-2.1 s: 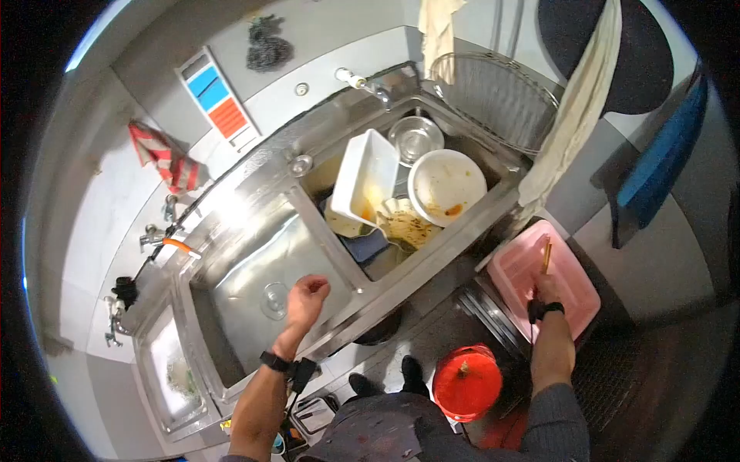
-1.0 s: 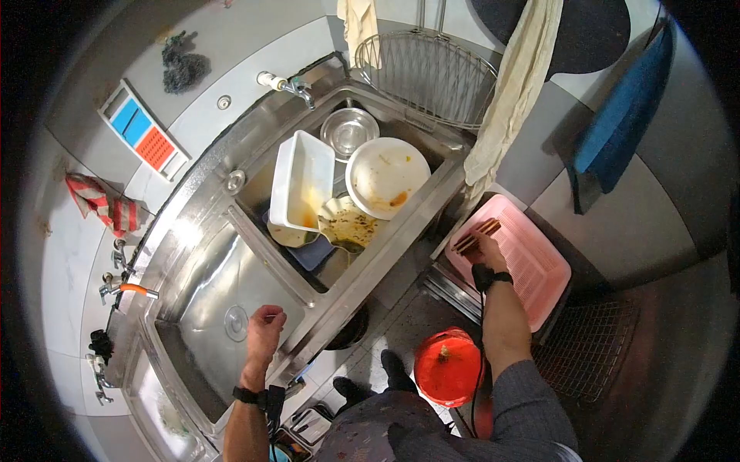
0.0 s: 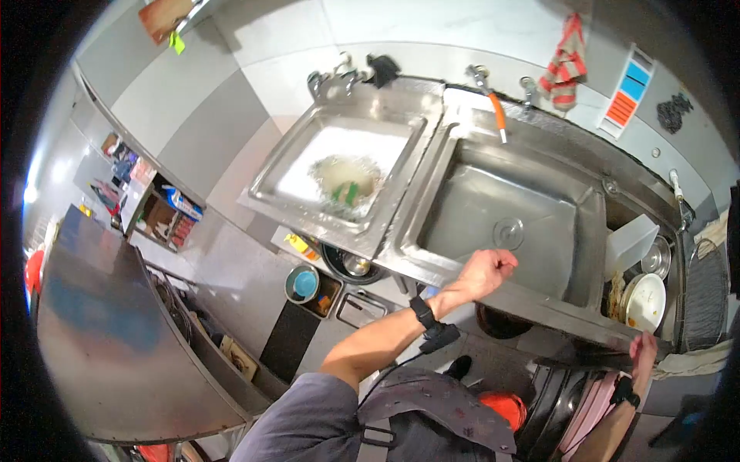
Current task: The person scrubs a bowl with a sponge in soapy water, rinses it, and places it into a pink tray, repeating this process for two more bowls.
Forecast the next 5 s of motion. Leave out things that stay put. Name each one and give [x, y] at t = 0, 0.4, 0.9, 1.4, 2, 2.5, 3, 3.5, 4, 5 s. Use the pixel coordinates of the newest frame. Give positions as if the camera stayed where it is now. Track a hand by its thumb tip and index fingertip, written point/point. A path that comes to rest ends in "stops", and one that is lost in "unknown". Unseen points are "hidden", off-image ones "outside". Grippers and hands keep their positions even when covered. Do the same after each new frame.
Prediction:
green patterned scrubbing cloth: [346, 193] [346, 193] [346, 193] [337, 190] [344, 198] [347, 178] [343, 194] [354, 182] [352, 180] [354, 190]
left hand: [508, 267]/[511, 264] [306, 249]/[310, 249] [261, 226]/[264, 229] [274, 192]/[276, 194] [282, 178]/[283, 181] [324, 175]/[331, 178] [333, 180]/[341, 172] [334, 167]/[331, 164] [334, 168]/[339, 167] [334, 175]/[337, 168]
right hand: [647, 330]/[643, 333] [533, 251]/[532, 250] [358, 177]/[362, 180] [335, 205]/[334, 192] [339, 190]/[334, 189] [353, 170]/[356, 166] [344, 173]/[345, 172] [346, 179]/[347, 186] [356, 175]/[362, 174] [347, 182]/[347, 183]

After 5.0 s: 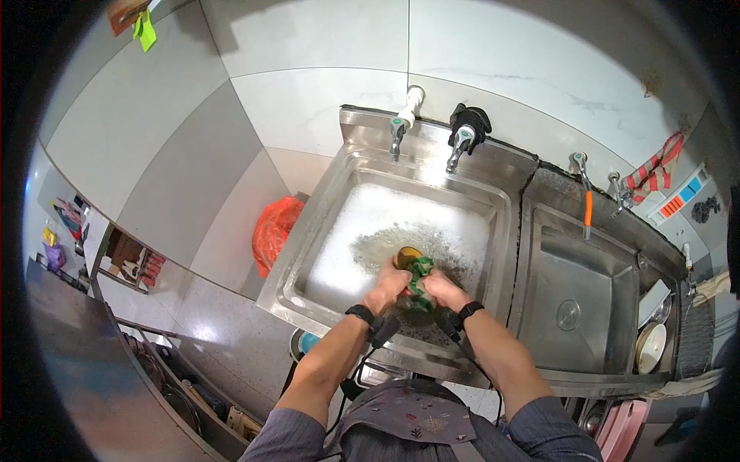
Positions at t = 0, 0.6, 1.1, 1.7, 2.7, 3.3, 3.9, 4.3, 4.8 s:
green patterned scrubbing cloth: [420, 282] [423, 279] [423, 274] [423, 271] [439, 275] [409, 254] [425, 281] [417, 286] [440, 304]
small mustard-yellow bowl: [409, 261] [412, 258] [414, 261] [412, 262] [401, 278] [396, 247] [415, 259] [407, 252] [421, 274]
left hand: [411, 278]/[408, 262] [411, 274]/[403, 256] [412, 278]/[412, 261] [412, 277]/[412, 261] [388, 291]/[384, 285] [399, 257]/[405, 260] [412, 275]/[415, 276] [406, 261]/[413, 270] [408, 288]/[400, 298]
right hand: [415, 276]/[411, 274] [421, 276]/[426, 274] [426, 274]/[430, 270] [429, 270]/[432, 268] [449, 260]/[456, 256] [403, 278]/[406, 269] [432, 238]/[419, 244] [428, 251]/[412, 262] [438, 275]/[447, 268]

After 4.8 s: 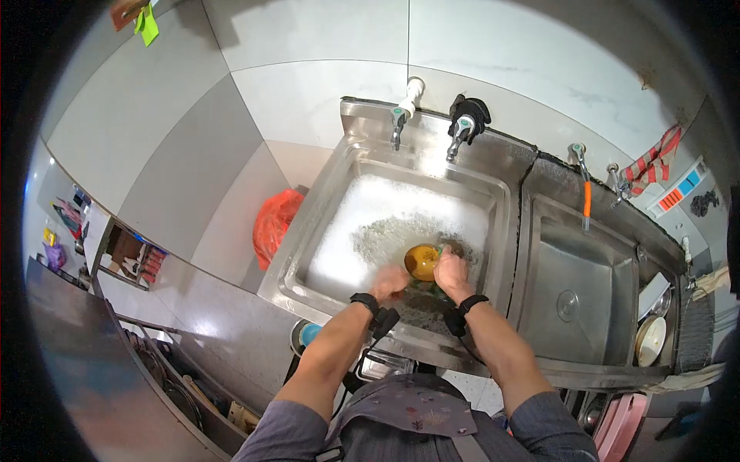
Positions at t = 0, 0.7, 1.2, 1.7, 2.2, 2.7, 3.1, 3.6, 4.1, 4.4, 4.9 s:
green patterned scrubbing cloth: [441, 291] [412, 253] [432, 281] [430, 300] [462, 290] [462, 290] [462, 290] [444, 283] [433, 277] [433, 271] [426, 274]
small mustard-yellow bowl: [422, 262] [404, 253] [414, 262] [413, 247] [488, 254] [559, 304] [561, 313] stops
left hand: [409, 278]/[401, 287] [408, 257]/[413, 255] [406, 260]/[413, 257] [384, 243]/[397, 239] [444, 249]/[449, 254] [395, 269]/[385, 268] [403, 289]/[408, 282] [380, 287]/[381, 283] [388, 286]/[388, 280] [392, 287]/[392, 281] [402, 288]/[399, 282]
right hand: [438, 264]/[448, 257] [411, 266]/[407, 253] [435, 244]/[426, 250] [417, 271]/[427, 274] [500, 236]/[486, 230] [565, 288]/[567, 290] [446, 266]/[442, 239] [433, 288]/[436, 289] [447, 271]/[436, 259] [453, 276]/[454, 277] [441, 272]/[442, 272]

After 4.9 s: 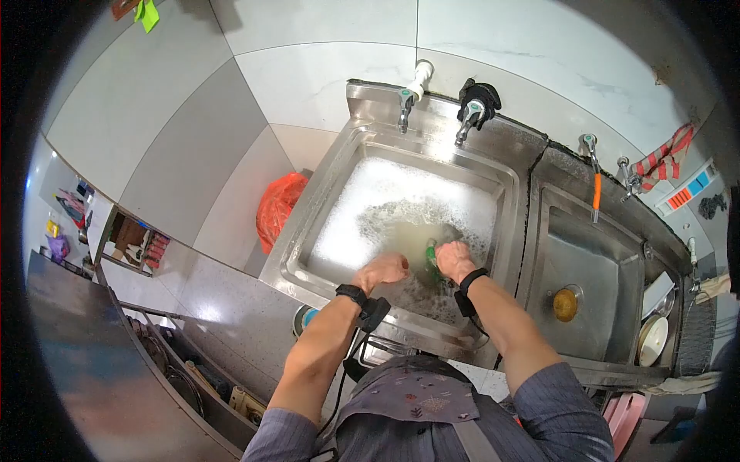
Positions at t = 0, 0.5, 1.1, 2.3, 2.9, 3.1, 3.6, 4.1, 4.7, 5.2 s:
green patterned scrubbing cloth: [432, 261] [439, 257] [425, 256] [426, 259] [427, 249] [431, 234] [435, 252] [430, 243] [447, 255] [433, 254]
small mustard-yellow bowl: hidden [424, 248] [411, 256] [413, 254] [412, 256] [415, 256] [414, 237] [409, 247] [416, 235] [410, 243]
left hand: [407, 274]/[404, 269] [423, 262]/[421, 258] [411, 264]/[415, 240] [413, 255]/[413, 233] [414, 243]/[410, 235] [412, 238]/[412, 235] [404, 227]/[407, 228] [397, 226]/[400, 227] [405, 226]/[407, 227] [401, 248]/[402, 224]
right hand: [447, 259]/[448, 259] [453, 252]/[458, 246] [433, 255]/[433, 239] [426, 240]/[438, 230] [431, 241]/[433, 232] [422, 247]/[423, 242] [414, 263]/[416, 265] [401, 254]/[402, 256] [406, 249]/[407, 250] [428, 234]/[434, 234]

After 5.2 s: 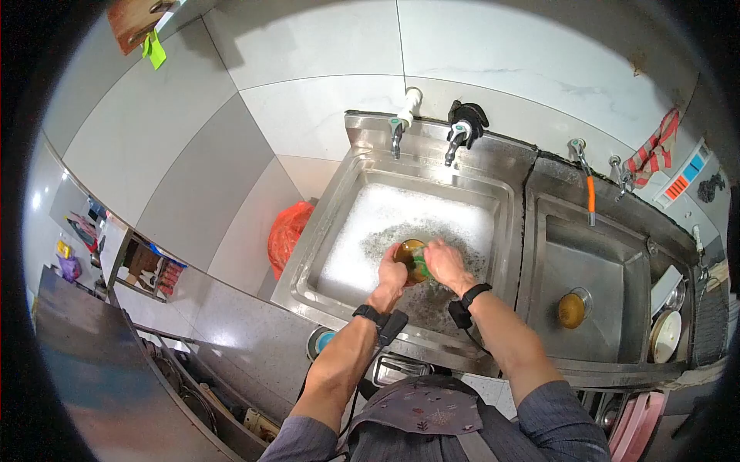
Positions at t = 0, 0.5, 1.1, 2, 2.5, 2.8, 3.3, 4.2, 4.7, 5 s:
green patterned scrubbing cloth: [422, 266] [439, 277] [423, 237] [446, 280] [420, 280] [426, 287] [448, 296] [436, 283] [425, 278] [429, 282]
small mustard-yellow bowl: [410, 261] [394, 258] [418, 265] [432, 256] [420, 245] [420, 244] [428, 269] [420, 247] stops
left hand: [402, 266]/[403, 243] [385, 265]/[387, 260] [418, 263]/[422, 262] [420, 266]/[429, 270] [422, 251]/[426, 250] [427, 262]/[425, 262] [415, 302]/[410, 301] [403, 256]/[400, 254] [402, 258]/[396, 257] [402, 261]/[396, 260]
right hand: [426, 251]/[433, 251] [432, 270]/[437, 261] [411, 254]/[407, 239] [443, 234]/[431, 240] [437, 235]/[424, 242] [416, 247]/[416, 249] [441, 267]/[447, 259] [427, 245]/[431, 251] [431, 248]/[431, 249] [431, 254]/[428, 254]

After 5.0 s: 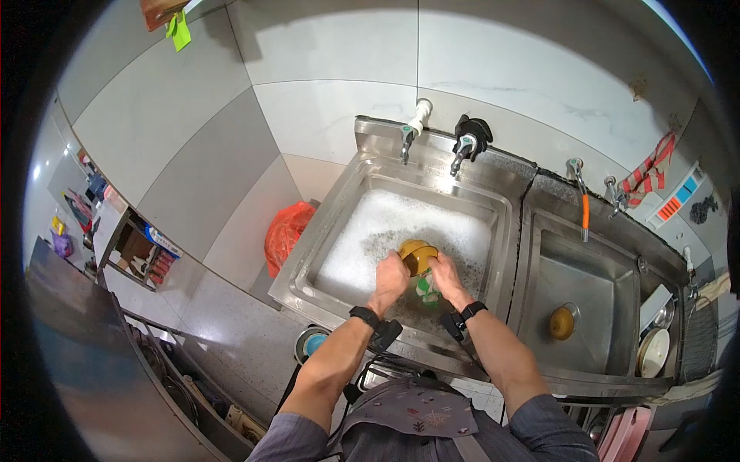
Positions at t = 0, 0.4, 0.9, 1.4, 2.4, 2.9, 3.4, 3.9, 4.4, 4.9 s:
green patterned scrubbing cloth: [425, 288] [428, 293] [420, 284] [419, 297] [419, 306] stops
small mustard-yellow bowl: [419, 256] [417, 259] [401, 268] [394, 254] [406, 261] [416, 254] [412, 262] [409, 263] [414, 267] [413, 272]
left hand: [402, 263]/[396, 262] [400, 265]/[395, 262] [392, 274]/[392, 275] [384, 259]/[383, 255] [394, 273]/[388, 269] [408, 254]/[407, 252] [402, 251]/[396, 250] [402, 255]/[398, 256] [398, 261]/[395, 261] [403, 283]/[394, 278]
right hand: [430, 259]/[427, 260] [429, 261]/[426, 258] [417, 271]/[411, 255] [417, 288]/[420, 282] [422, 268]/[426, 267] [430, 254]/[423, 236] [432, 256]/[433, 250] [430, 259]/[432, 252] [431, 260]/[431, 254] [438, 274]/[443, 271]

